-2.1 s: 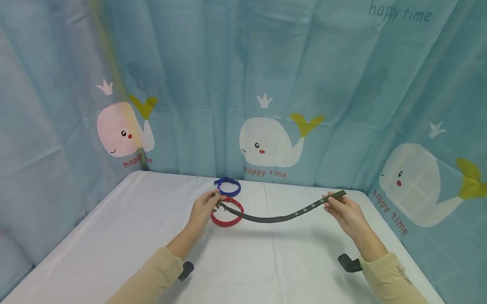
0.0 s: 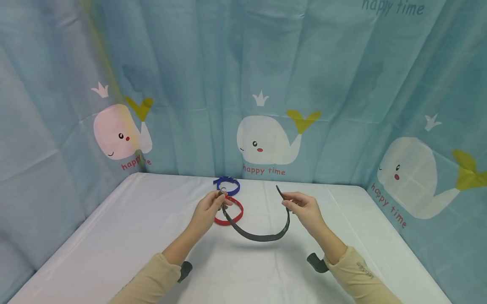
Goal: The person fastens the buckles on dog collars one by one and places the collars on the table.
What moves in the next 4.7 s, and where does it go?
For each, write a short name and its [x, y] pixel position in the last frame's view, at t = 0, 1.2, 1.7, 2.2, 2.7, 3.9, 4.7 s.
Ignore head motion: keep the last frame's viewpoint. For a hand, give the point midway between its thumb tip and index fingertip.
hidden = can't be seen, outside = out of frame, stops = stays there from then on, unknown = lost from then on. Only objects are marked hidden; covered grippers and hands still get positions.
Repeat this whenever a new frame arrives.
left hand: [221, 198] [232, 205] [237, 208] [243, 215] [247, 208] [253, 216] [256, 223]
right hand: [278, 201] [255, 208] [251, 209] [250, 212] [254, 216] [249, 201] [249, 189]

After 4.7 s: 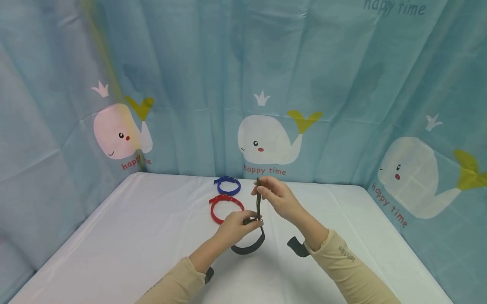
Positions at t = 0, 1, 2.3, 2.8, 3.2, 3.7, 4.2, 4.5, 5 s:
left hand: [257, 223] [242, 213] [241, 218] [240, 218] [241, 219] [239, 215] [244, 218] stops
right hand: [251, 189] [262, 201] [249, 219] [251, 216] [249, 218] [250, 216] [249, 215] [253, 215] [247, 204]

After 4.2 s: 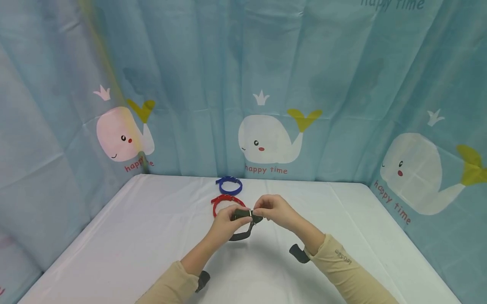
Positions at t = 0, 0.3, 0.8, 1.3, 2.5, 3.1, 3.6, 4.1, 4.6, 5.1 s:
right hand: [250, 214] [253, 213] [247, 203] [237, 211] [242, 201] [250, 193] [249, 191] [247, 195] [246, 205] [244, 209]

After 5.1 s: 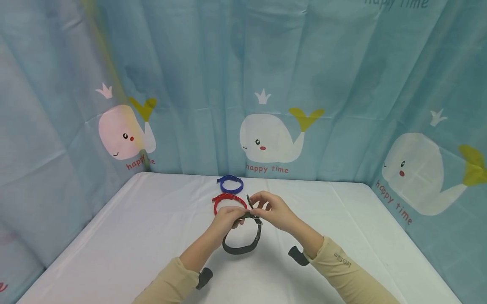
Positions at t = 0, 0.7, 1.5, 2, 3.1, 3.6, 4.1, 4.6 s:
left hand: [242, 215] [240, 215] [245, 218] [245, 220] [241, 217] [229, 212] [214, 214] [205, 235]
right hand: [245, 208] [252, 201] [257, 216] [258, 219] [249, 216] [245, 217] [241, 229] [241, 225]

